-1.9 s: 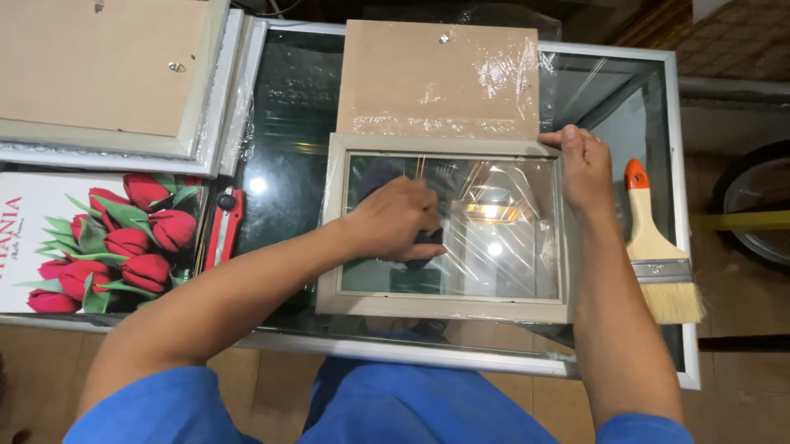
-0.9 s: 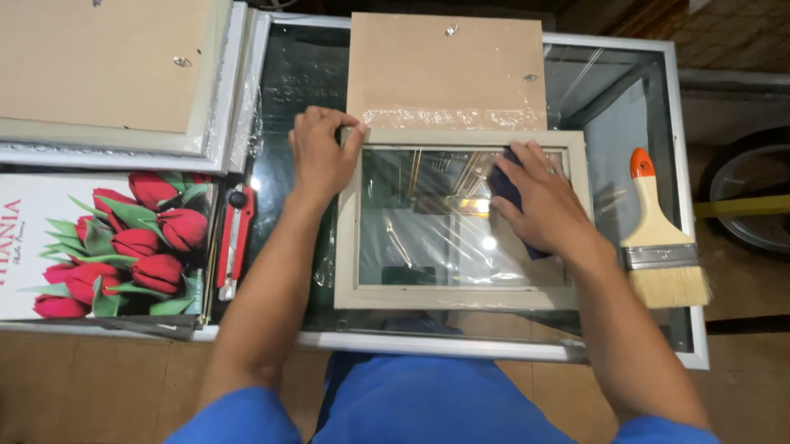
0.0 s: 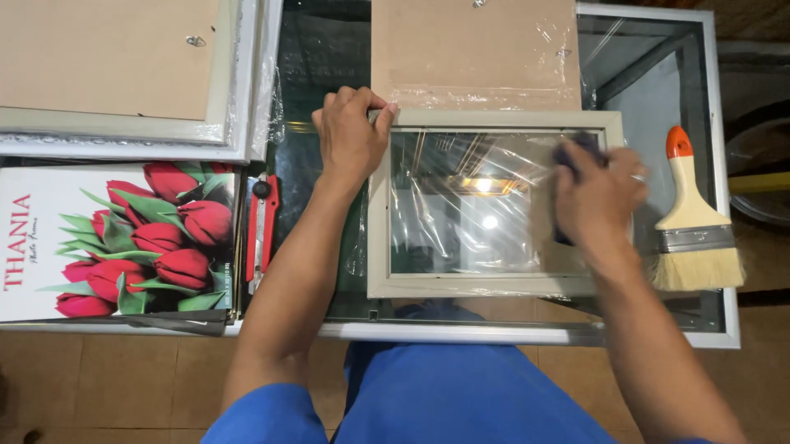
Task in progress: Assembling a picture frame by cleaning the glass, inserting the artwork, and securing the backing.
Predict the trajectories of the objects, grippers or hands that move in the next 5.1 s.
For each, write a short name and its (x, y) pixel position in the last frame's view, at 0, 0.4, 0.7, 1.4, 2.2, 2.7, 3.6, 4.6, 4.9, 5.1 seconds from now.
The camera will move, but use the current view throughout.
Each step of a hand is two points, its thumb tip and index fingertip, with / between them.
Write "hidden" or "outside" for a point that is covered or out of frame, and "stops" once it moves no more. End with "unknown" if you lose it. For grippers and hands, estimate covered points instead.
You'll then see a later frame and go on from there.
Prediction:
dark navy cleaning cloth: (576, 175) (425, 165) (551, 170) (538, 158) (548, 149) (417, 148) (549, 166) (424, 167) (565, 156) (506, 151)
right hand: (561, 172)/(568, 148) (410, 183)/(419, 146) (541, 179)/(552, 155) (529, 171)/(540, 147) (537, 163)/(559, 138) (418, 172)/(425, 142) (543, 182)/(557, 160) (420, 191)/(425, 160) (558, 168)/(575, 148) (502, 167)/(512, 147)

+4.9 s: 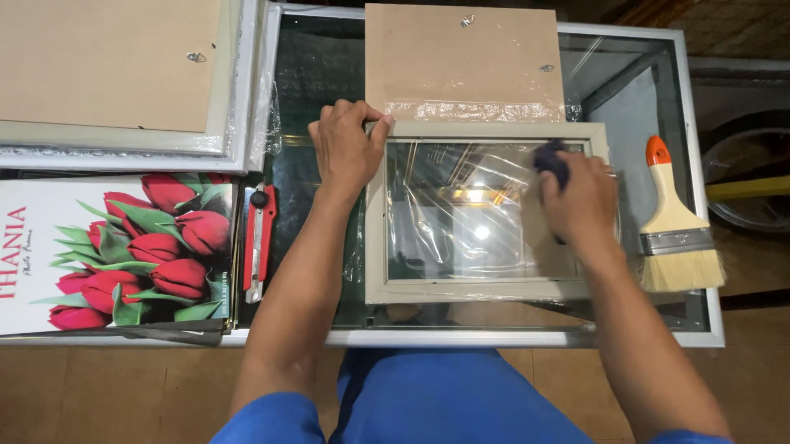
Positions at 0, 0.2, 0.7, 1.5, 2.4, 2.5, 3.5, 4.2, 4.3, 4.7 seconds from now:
dark navy cleaning cloth: (552, 166) (495, 162) (549, 174) (400, 171) (479, 176) (544, 172) (431, 250) (458, 222) (420, 219) (563, 177)
right hand: (545, 178)/(561, 158) (492, 178)/(501, 158) (539, 187)/(554, 169) (393, 189)/(402, 160) (479, 195)/(481, 169) (540, 191)/(550, 167) (436, 272)/(426, 252) (461, 249)/(452, 217) (420, 244)/(414, 213) (552, 193)/(567, 170)

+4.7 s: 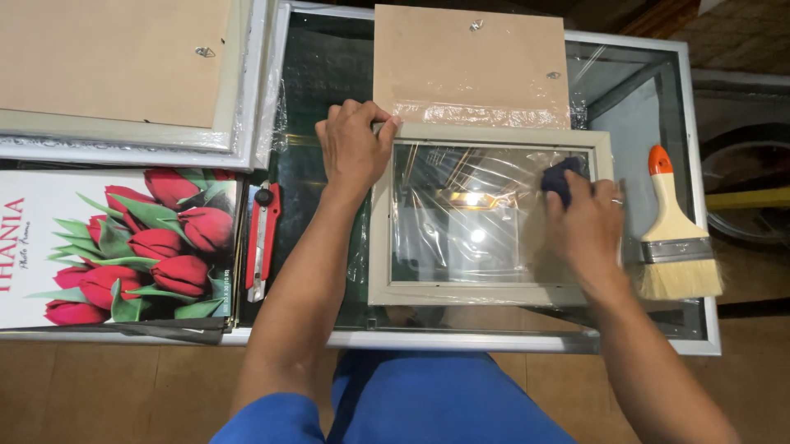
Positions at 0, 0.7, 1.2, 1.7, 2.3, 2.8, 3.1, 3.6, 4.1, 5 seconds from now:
dark navy cleaning cloth: (562, 183) (427, 254) (492, 237) (546, 192) (497, 202) (403, 224) (558, 187) (461, 163) (587, 246) (558, 211)
right hand: (550, 198)/(565, 176) (443, 272)/(424, 260) (495, 257)/(482, 244) (546, 209)/(541, 189) (492, 221)/(486, 201) (401, 248)/(390, 223) (543, 206)/(551, 181) (461, 181)/(457, 161) (602, 263)/(591, 248) (551, 239)/(551, 207)

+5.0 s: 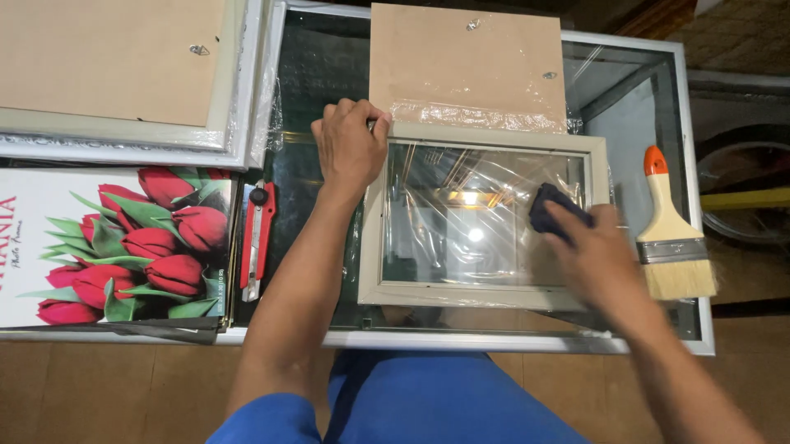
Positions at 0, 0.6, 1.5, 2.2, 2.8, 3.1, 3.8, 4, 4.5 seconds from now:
dark navy cleaning cloth: (555, 213) (557, 182) (509, 166) (495, 234) (398, 200) (512, 174) (519, 153) (563, 165) (551, 213)
right hand: (548, 241)/(548, 209) (543, 197)/(559, 176) (494, 187)/(505, 163) (496, 257)/(485, 230) (399, 240)/(394, 195) (504, 203)/(507, 169) (515, 176)/(520, 152) (545, 189)/(568, 158) (539, 191)/(582, 170)

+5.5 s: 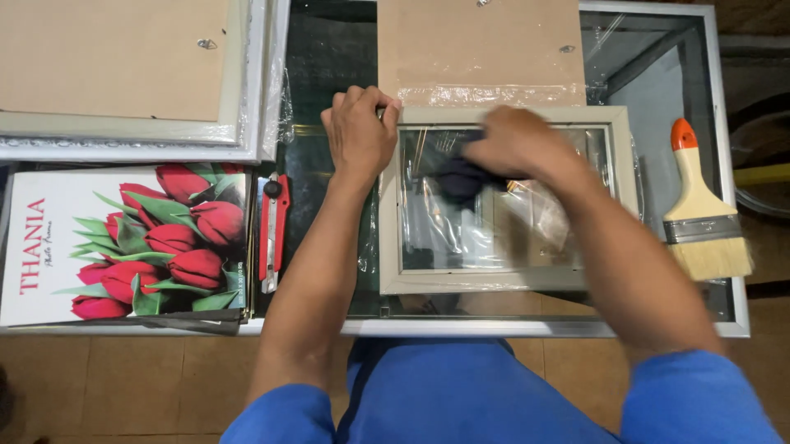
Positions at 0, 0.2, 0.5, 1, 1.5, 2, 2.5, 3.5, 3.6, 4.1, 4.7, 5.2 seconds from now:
dark navy cleaning cloth: (465, 176) (569, 156) (520, 148) (591, 140) (423, 140) (592, 224) (515, 234) (552, 230) (473, 229) (598, 231) (527, 221) (418, 246)
right hand: (474, 159)/(493, 153) (589, 152)/(623, 135) (485, 160)/(544, 130) (587, 150)/(600, 126) (430, 155)/(435, 126) (604, 252)/(594, 203) (523, 260)/(506, 217) (553, 258)/(546, 218) (485, 262)/(469, 216) (598, 256)/(601, 215) (533, 246)/(527, 206) (435, 275)/(414, 245)

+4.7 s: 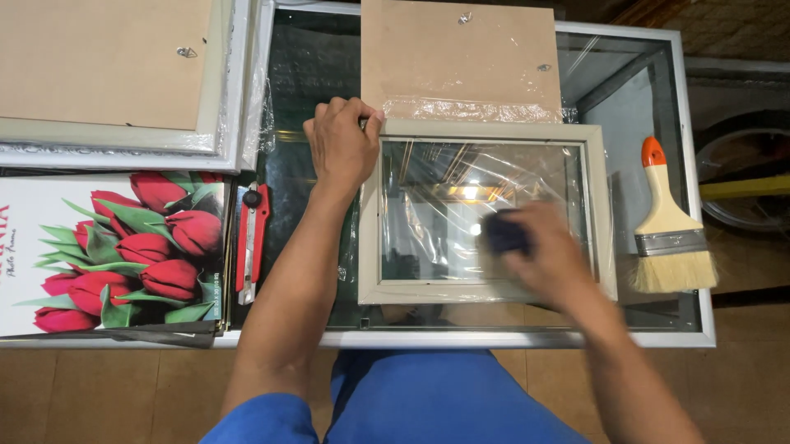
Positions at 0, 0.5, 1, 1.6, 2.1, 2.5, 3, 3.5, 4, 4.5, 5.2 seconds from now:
dark navy cleaning cloth: (506, 233) (399, 258) (534, 253) (389, 158) (563, 161) (507, 241) (573, 248) (406, 234) (474, 201) (565, 179) (578, 170)
right hand: (512, 257)/(506, 218) (415, 287)/(395, 257) (541, 279)/(522, 244) (397, 175)/(387, 140) (572, 181)/(566, 149) (521, 269)/(497, 229) (587, 276)/(568, 239) (423, 262)/(398, 220) (471, 221)/(476, 189) (559, 185)/(587, 167) (574, 175)/(599, 164)

